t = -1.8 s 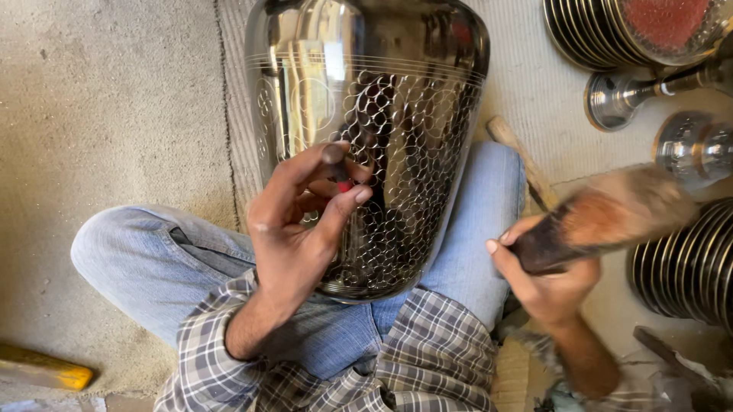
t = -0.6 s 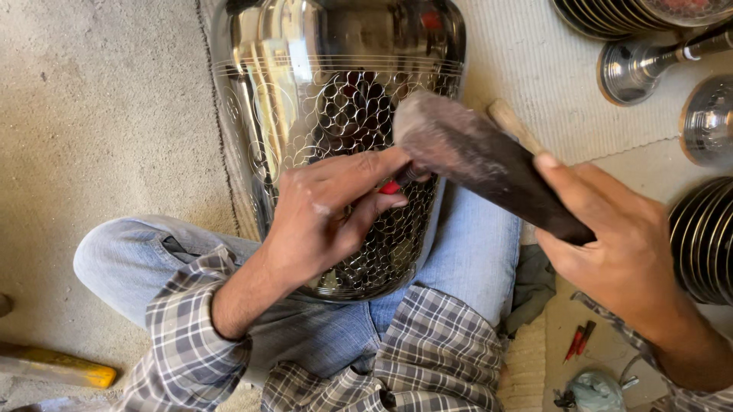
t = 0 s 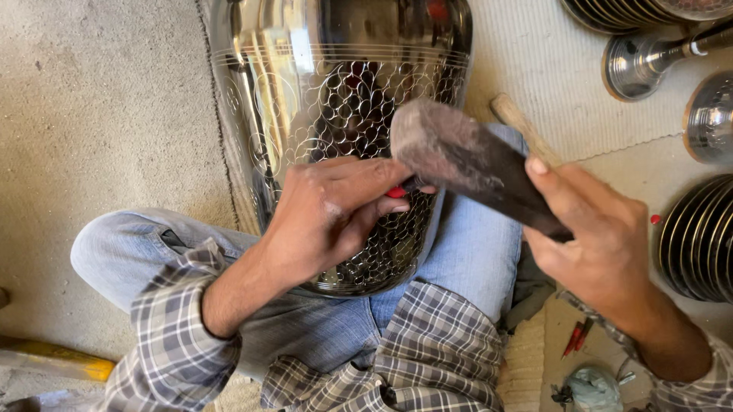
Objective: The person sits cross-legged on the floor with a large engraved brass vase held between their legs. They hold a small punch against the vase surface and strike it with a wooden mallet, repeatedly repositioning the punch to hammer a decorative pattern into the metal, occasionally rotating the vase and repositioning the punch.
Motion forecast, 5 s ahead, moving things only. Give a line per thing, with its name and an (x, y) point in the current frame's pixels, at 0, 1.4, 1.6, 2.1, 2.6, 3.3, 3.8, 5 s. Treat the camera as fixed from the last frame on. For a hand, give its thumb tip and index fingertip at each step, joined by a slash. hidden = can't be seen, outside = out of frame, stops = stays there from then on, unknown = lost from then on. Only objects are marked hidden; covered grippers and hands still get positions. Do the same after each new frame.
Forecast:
small metal punch with red band: (402, 189) (446, 201) (445, 215) (435, 190) (376, 180) (344, 176) (320, 174) (406, 177)
dark wooden mallet stick: (481, 166) (587, 234) (627, 293) (601, 176) (475, 147) (422, 145) (426, 107) (516, 167)
left hand: (394, 199)/(416, 163) (422, 211)/(476, 190) (417, 222)/(477, 206) (378, 195)/(448, 170) (379, 183)/(384, 150) (348, 192)/(308, 173) (347, 177)/(299, 153) (392, 181)/(424, 152)
right hand: (525, 215)/(559, 153) (510, 263)/(593, 232) (546, 272)/(673, 270) (523, 237)/(571, 199) (547, 196)/(568, 106) (555, 182)/(506, 104) (554, 160)/(471, 87) (551, 217)/(574, 160)

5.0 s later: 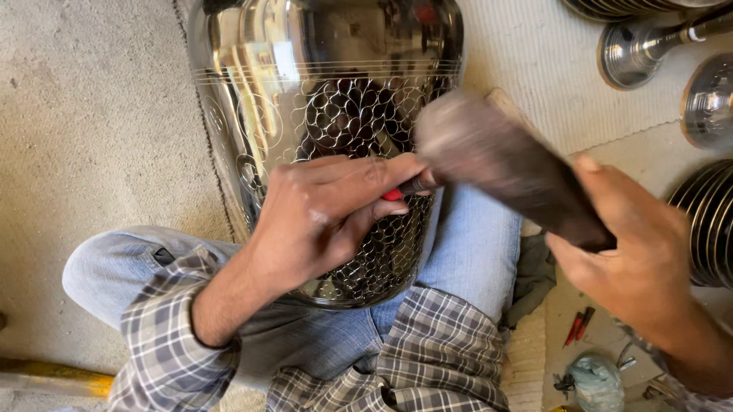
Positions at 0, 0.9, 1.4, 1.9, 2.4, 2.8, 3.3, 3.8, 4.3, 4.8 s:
small metal punch with red band: (401, 191) (443, 222) (407, 183) (361, 182) (339, 195) (309, 183) (339, 192) (441, 215) (492, 262) (480, 264)
dark wooden mallet stick: (513, 172) (549, 234) (631, 129) (473, 81) (417, 138) (401, 102) (428, 138) (583, 176) (691, 255) (711, 202)
left hand: (387, 194)/(418, 166) (408, 222)/(472, 206) (371, 188)/(415, 154) (363, 187)/(363, 160) (354, 194)/(341, 179) (338, 186)/(289, 158) (350, 192)/(323, 168) (404, 213)/(446, 196) (439, 250)/(508, 249) (467, 261)/(496, 248)
right hand: (550, 220)/(573, 166) (522, 247)/(587, 232) (530, 211)/(584, 162) (527, 174)/(556, 65) (581, 152)/(455, 107) (539, 112)/(448, 56) (575, 140)/(476, 69) (593, 220)/(658, 154) (584, 263)/(611, 254) (635, 268)/(682, 235)

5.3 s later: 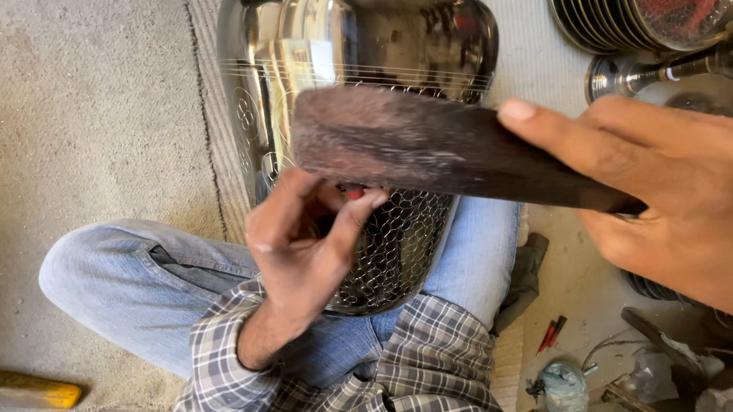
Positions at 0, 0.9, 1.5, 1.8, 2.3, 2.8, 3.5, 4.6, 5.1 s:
small metal punch with red band: (353, 191) (632, 227) (644, 294) (713, 315) outside outside outside (653, 407) (649, 399)
dark wooden mallet stick: (458, 147) outside outside outside outside outside outside outside outside
left hand: (373, 195)/(355, 163) (624, 232)/(657, 198) (659, 289)/(651, 291) outside outside outside outside (657, 401)/(658, 397) (652, 400)/(646, 393)
right hand: (591, 189)/(521, 110) outside outside outside outside outside outside outside outside

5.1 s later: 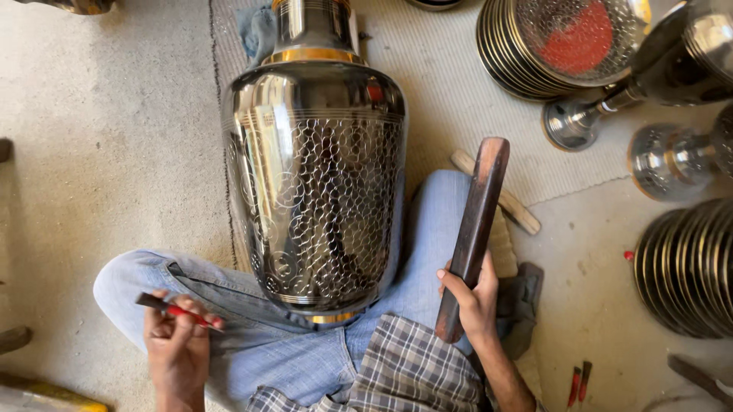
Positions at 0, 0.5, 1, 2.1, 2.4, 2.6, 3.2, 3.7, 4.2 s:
small metal punch with red band: (179, 312) (193, 294) (274, 227) (457, 150) (466, 158) (464, 159) (449, 120) (413, 115) (389, 134)
dark wooden mallet stick: (473, 240) (522, 185) (576, 178) (619, 196) (664, 228) (573, 186) (647, 67) (508, 47) (446, 71)
large engraved brass vase: (317, 177) (317, 177) (317, 177) (409, 135) (400, 118) stops
left hand: (186, 316)/(168, 300) (201, 296)/(186, 288) (276, 226)/(260, 216) (442, 166)/(477, 135) (447, 171)/(489, 144) (447, 172)/(487, 145) (438, 137)/(459, 98) (416, 128)/(408, 90) (402, 142)/(377, 112)
right hand: (443, 273)/(457, 246) (498, 215)/(506, 190) (518, 219)/(548, 196) (554, 230)/(614, 185) (581, 223)/(592, 220) (561, 211)/(591, 184) (588, 160)/(678, 76) (562, 94)/(530, 13) (535, 59)/(452, 22)

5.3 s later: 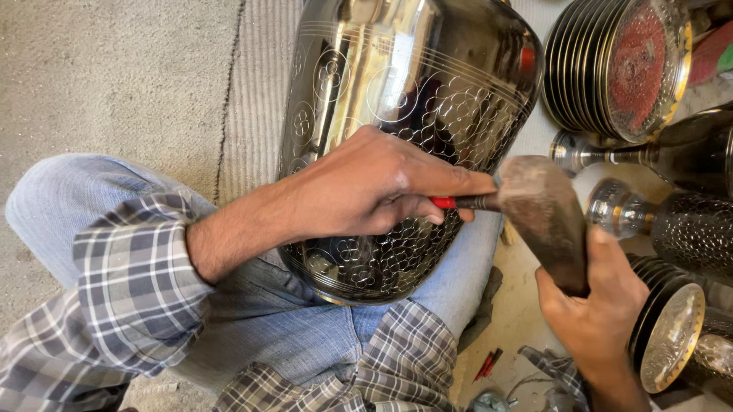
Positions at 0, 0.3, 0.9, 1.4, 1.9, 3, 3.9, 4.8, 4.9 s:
small metal punch with red band: (462, 203) (466, 227) (452, 216) (417, 175) (350, 172) (441, 199) (437, 207) (341, 182) (346, 186)
dark wooden mallet stick: (547, 223) (604, 255) (617, 223) (538, 138) (450, 113) (603, 180) (531, 205) (437, 95) (451, 144)
left hand: (439, 207)/(488, 182) (438, 236)/(501, 213) (425, 209)/(473, 199) (399, 183)/(422, 151) (374, 186)/(352, 142) (416, 203)/(454, 184) (413, 207)/(453, 190) (366, 201)/(339, 160) (366, 197)/(337, 154)
right hand: (545, 258)/(615, 225) (517, 269)/(590, 251) (529, 256)/(619, 226) (548, 214)/(607, 123) (555, 138)/(472, 50) (554, 233)/(615, 170) (531, 247)/(594, 197) (557, 152)/(468, 73) (562, 163)/(467, 100)

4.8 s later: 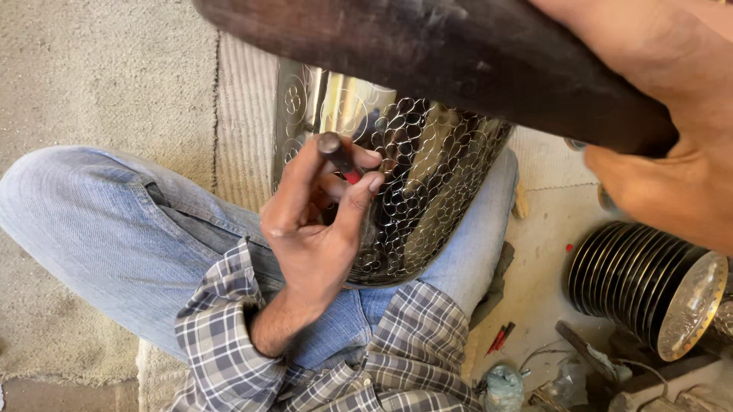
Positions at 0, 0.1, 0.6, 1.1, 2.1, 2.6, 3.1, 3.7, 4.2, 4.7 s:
small metal punch with red band: (342, 161) (349, 165) (403, 161) (455, 209) (355, 166) (365, 159) (413, 184) (450, 239) (395, 177) (352, 188)
dark wooden mallet stick: (447, 55) (462, 112) (684, 102) (582, 219) (471, 77) (508, 73) (507, 153) (534, 243) (580, 119) (445, 136)
left hand: (371, 181)/(339, 136) (370, 176)/(336, 130) (408, 180)/(415, 136) (429, 211)/(477, 191) (376, 182)/(356, 137) (384, 183)/(362, 132) (411, 198)/(427, 163) (414, 232)/(473, 223) (387, 185)/(400, 152) (371, 194)/(345, 154)
right hand: (586, 115)/(484, 24) (590, 128)/(480, 60) (607, 182)/(624, 154) (544, 241)/(615, 221) (576, 150)/(521, 61) (616, 138)/(587, 85) (561, 213)/(559, 157) (535, 254)/(582, 239) (547, 192)/(570, 105) (564, 140)/(464, 83)

